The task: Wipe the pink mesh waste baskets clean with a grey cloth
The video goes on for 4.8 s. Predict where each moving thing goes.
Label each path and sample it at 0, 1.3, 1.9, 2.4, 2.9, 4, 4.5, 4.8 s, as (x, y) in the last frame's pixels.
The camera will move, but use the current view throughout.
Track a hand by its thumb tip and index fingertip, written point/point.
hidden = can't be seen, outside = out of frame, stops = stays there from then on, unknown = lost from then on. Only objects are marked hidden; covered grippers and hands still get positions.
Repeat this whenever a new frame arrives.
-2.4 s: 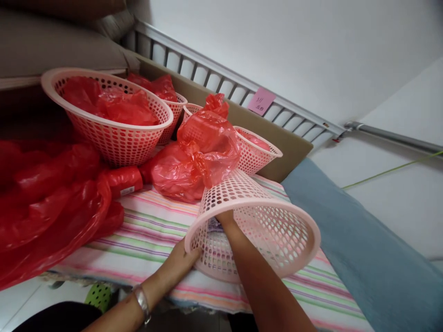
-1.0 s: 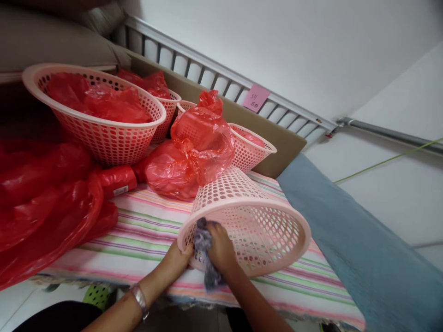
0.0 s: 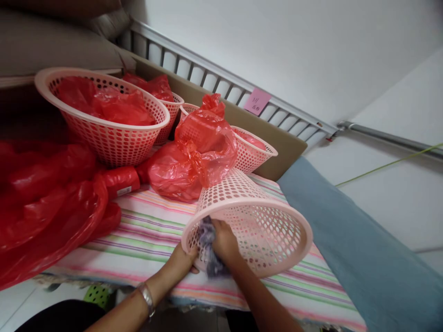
pink mesh waste basket: (244, 223) (239, 222) (254, 227) (242, 226) (245, 226) hidden (241, 221) (242, 224)
grey cloth: (209, 245) (206, 264) (215, 222) (211, 229) (210, 229) (207, 225) (211, 216) (207, 273)
left hand: (205, 244)/(201, 232) (195, 237)/(198, 234) (208, 245)/(207, 230) (192, 235)/(197, 228) (194, 236)/(198, 225) unknown
right hand: (218, 234)/(212, 223) (215, 250)/(207, 236) (218, 204)/(218, 199) (219, 222)/(215, 213) (217, 217)/(215, 209) (215, 215)/(214, 205) (218, 204)/(214, 199) (218, 263)/(207, 253)

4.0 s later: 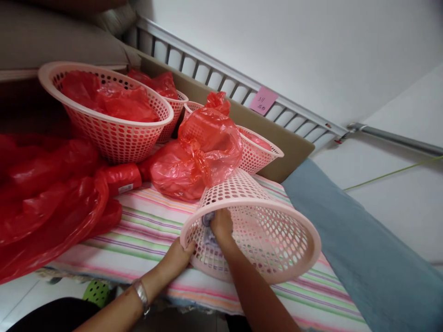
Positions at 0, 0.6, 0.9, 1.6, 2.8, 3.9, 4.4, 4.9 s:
grey cloth: (208, 226) (213, 217) (206, 276) (217, 224) (215, 215) (215, 222) (210, 273) (213, 221)
right hand: (217, 216)/(216, 206) (220, 205)/(215, 199) (218, 266)/(208, 255) (218, 204)/(217, 198) (218, 199)/(217, 196) (217, 202)/(216, 196) (217, 260)/(210, 247) (214, 201)/(213, 196)

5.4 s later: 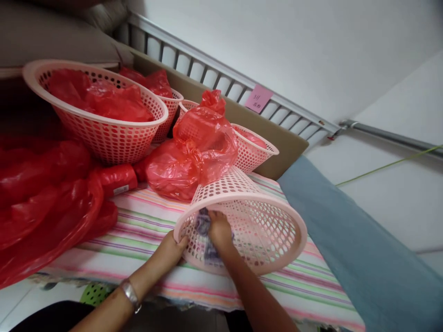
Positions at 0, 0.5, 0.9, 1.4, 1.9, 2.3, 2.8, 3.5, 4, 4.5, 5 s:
pink mesh waste basket: (239, 221) (243, 223) (242, 222) (243, 229) (248, 220) (241, 221) (241, 224) (240, 220) (241, 224) (244, 218) (234, 221)
grey cloth: (206, 232) (209, 227) (213, 223) (209, 273) (212, 237) (213, 218) (205, 266) (209, 225) (204, 242) (212, 215) (200, 247)
left hand: (189, 237)/(193, 231) (191, 239)/(194, 233) (194, 240)/(198, 235) (197, 241)/(199, 238) (201, 243)/(201, 233) (192, 233)/(195, 224) (191, 236)/(195, 239) (194, 239)/(196, 236) (195, 239)/(198, 239) (196, 235)/(197, 229) (189, 230)/(191, 222)
right hand: (214, 225)/(209, 215) (215, 213)/(212, 206) (214, 205)/(211, 200) (220, 264)/(210, 250) unknown

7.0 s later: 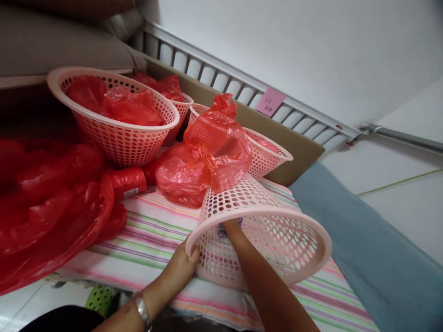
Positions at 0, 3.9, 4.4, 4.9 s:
grey cloth: (224, 228) (215, 259) (217, 257) (216, 255)
right hand: (221, 208)/(217, 202) (228, 250)/(219, 237) stops

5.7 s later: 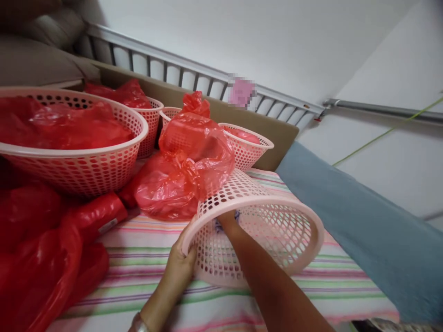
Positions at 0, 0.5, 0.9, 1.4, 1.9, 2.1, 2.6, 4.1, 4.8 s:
pink mesh waste basket: (249, 229) (242, 230) (245, 234) (250, 228) (258, 237) (262, 241) (259, 233) (257, 237) (258, 230)
grey cloth: (221, 224) (217, 280) (215, 236) (219, 228) (226, 280) (224, 236) (226, 224) (225, 283) (227, 224)
left hand: (197, 242)/(199, 231) (192, 245)/(193, 231) (198, 250)/(198, 240) (203, 249)/(202, 236) unknown
right hand: (211, 202)/(215, 197) (224, 269)/(215, 259) (224, 226)/(220, 219) (222, 213)/(217, 207) (235, 266)/(224, 256) (230, 222)/(225, 216) (229, 209)/(226, 204) (231, 272)/(222, 268) (224, 206)/(221, 202)

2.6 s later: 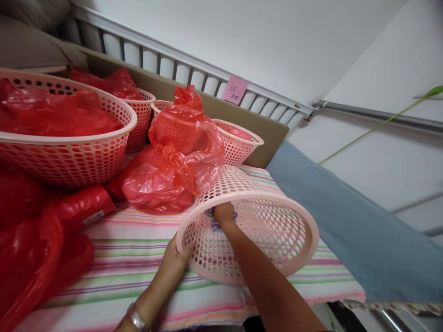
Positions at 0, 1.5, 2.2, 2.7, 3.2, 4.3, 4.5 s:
pink mesh waste basket: (244, 225) (243, 229) (243, 222) (240, 226) hidden (234, 222) (239, 218)
grey cloth: (215, 218) (210, 272) (216, 217) (209, 281) (211, 215) (203, 226) (207, 210)
right hand: (218, 203)/(215, 198) (216, 262)/(208, 258) (213, 200)/(211, 196) (214, 266)/(207, 263) (212, 197)/(212, 197) (210, 214)/(206, 208) (210, 196)/(209, 195)

